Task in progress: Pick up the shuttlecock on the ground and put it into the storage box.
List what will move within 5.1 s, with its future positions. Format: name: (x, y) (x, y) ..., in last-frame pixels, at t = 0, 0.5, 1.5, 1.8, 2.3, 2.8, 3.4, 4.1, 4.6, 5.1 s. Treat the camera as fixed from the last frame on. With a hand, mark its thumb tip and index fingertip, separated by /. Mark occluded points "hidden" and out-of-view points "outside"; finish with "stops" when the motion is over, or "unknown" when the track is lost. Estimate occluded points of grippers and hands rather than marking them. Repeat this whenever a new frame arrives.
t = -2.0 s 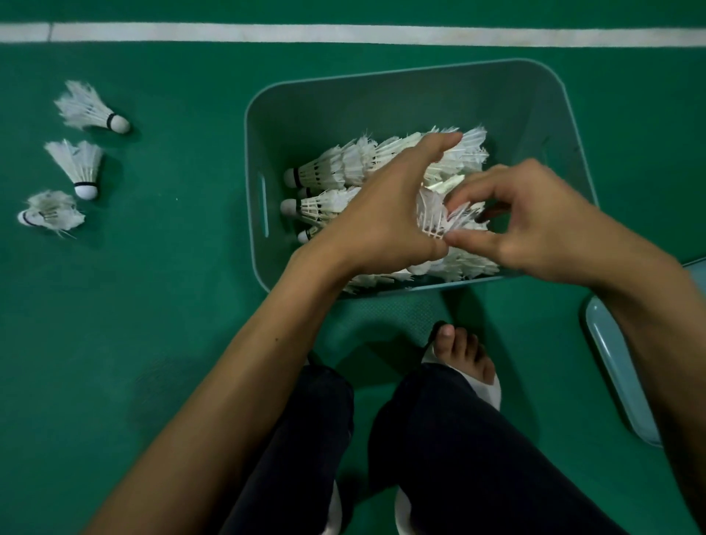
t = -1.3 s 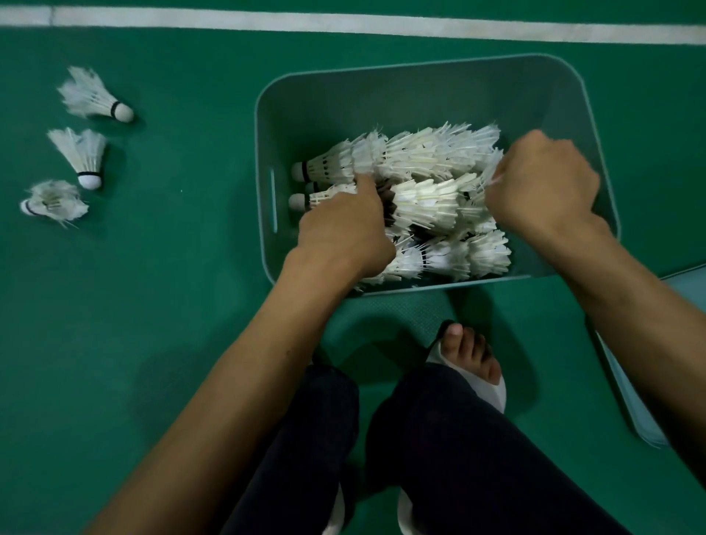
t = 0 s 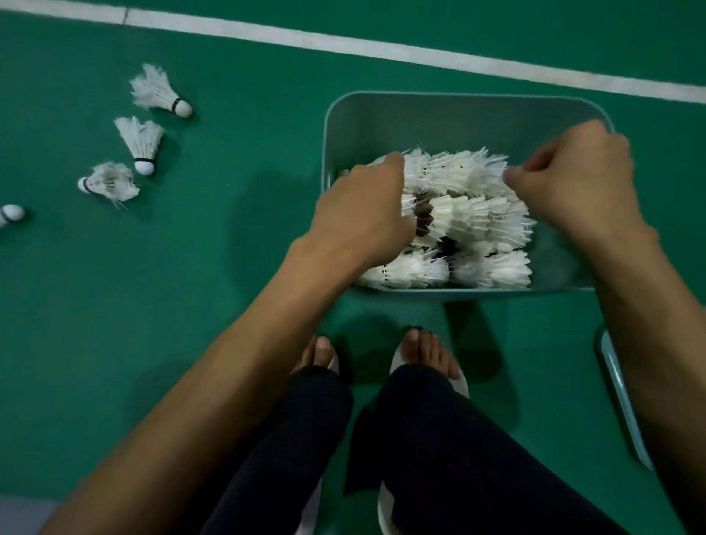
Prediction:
white feather shuttlecock with black band: (141, 143) (141, 143) (161, 174) (154, 141) (375, 89) (392, 264) (376, 262) (393, 265) hidden hidden
ragged feather shuttlecock: (109, 183) (109, 183) (109, 183) (125, 183) (217, 101) (364, 123) (365, 131) (376, 152) (399, 159) (406, 164)
white plastic shuttlecock: (6, 215) (6, 215) (80, 217) (147, 204) (260, 108) (418, 119) (418, 128) (423, 155) (431, 176) (441, 184)
left hand: (406, 215)/(397, 176) (228, 209)/(212, 186) (77, 221)/(69, 217) (140, 205)/(139, 198) (260, 142)/(263, 133) (432, 135)/(406, 151) (431, 148)/(402, 166) (435, 172)/(406, 189) (424, 199)/(419, 179) (452, 217)/(428, 177)
right hand: (513, 173)/(526, 185) (200, 145)/(205, 152) (150, 156)/(162, 143) (148, 117)/(149, 101) (388, 67)/(398, 83) (410, 256)/(418, 248) (388, 247)/(394, 239) (424, 218)/(432, 229) (436, 173)/(424, 201) (442, 189)/(433, 193)

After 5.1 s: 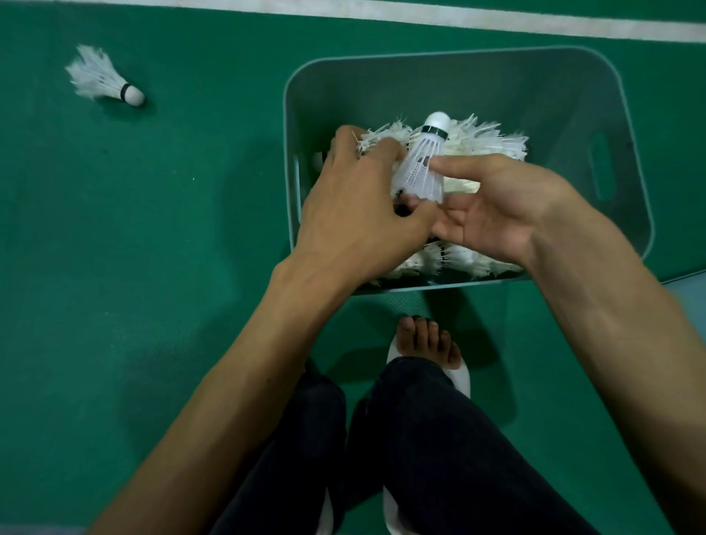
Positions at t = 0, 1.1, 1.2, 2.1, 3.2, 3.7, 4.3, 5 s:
ragged feather shuttlecock: (383, 139) (371, 115) (371, 121) (395, 253) hidden hidden hidden hidden
white plastic shuttlecock: (424, 160) (375, 247) (372, 252) hidden hidden hidden hidden hidden
frayed feather shuttlecock: (104, 78) (104, 78) (104, 78) (104, 78) (104, 78) (126, 65) (423, 88) (415, 251)
left hand: (438, 199)/(408, 154) (386, 142)/(338, 96) (383, 147)/(338, 103) (365, 246)/(382, 206) (164, 148)/(141, 124) (163, 91)/(145, 86) (409, 148)/(371, 153) (381, 229)/(390, 224)
right hand: (424, 167)/(415, 171) (387, 262)/(386, 228) (391, 265)/(391, 230) (473, 232)/(475, 237) (248, 58)/(287, 108) (211, 60)/(248, 100) (415, 107)/(450, 120) (443, 238)/(442, 240)

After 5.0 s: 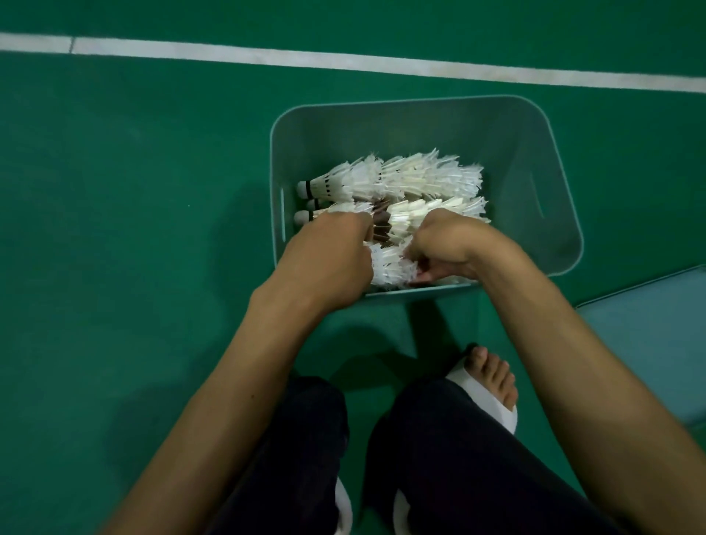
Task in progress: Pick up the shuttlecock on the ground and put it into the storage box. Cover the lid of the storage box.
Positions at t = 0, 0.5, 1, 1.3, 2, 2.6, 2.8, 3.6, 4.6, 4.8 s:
teal storage box: (424, 199) (424, 199) (424, 199) (427, 195) (432, 276) stops
teal box lid: (656, 342) (656, 342) (656, 342) (656, 342) outside (688, 383) outside (464, 124) (438, 171) (441, 160)
left hand: (356, 246)/(365, 242) (384, 260)/(388, 189) (326, 220)/(287, 141) (300, 223)/(290, 141) (560, 331)/(569, 322) (546, 353)/(559, 348) (591, 341)/(596, 337) (283, 183)/(297, 152) (317, 172)/(307, 108) (346, 137)/(317, 94)
right hand: (413, 255)/(412, 256) (451, 227)/(456, 232) (545, 204)/(548, 181) (544, 246)/(544, 196) (588, 381)/(601, 380) (574, 388)/(572, 364) (671, 390)/(687, 379) (602, 193)/(605, 216) (530, 192)/(563, 139) (520, 174)/(555, 127)

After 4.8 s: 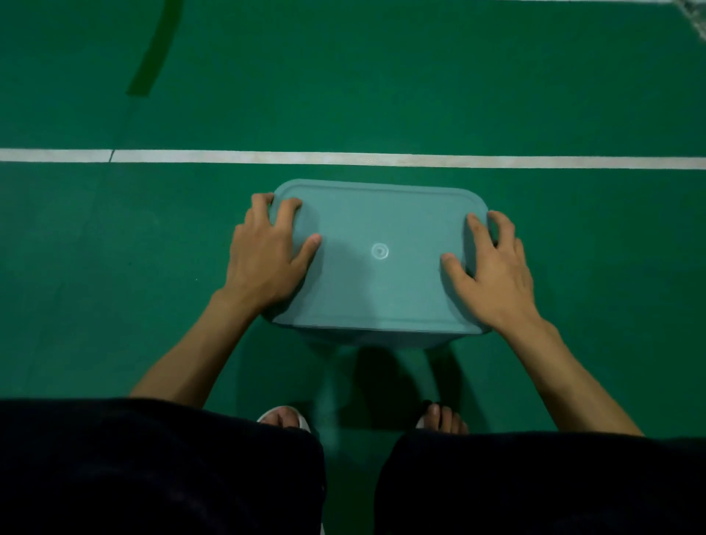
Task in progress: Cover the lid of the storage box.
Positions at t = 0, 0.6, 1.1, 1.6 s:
left hand: (316, 234)/(295, 203) (299, 208)/(283, 197) (284, 198)/(288, 191) (283, 188)/(280, 199)
right hand: (449, 256)/(473, 220) (467, 233)/(490, 216) (487, 222)/(482, 233) (462, 233)/(470, 196)

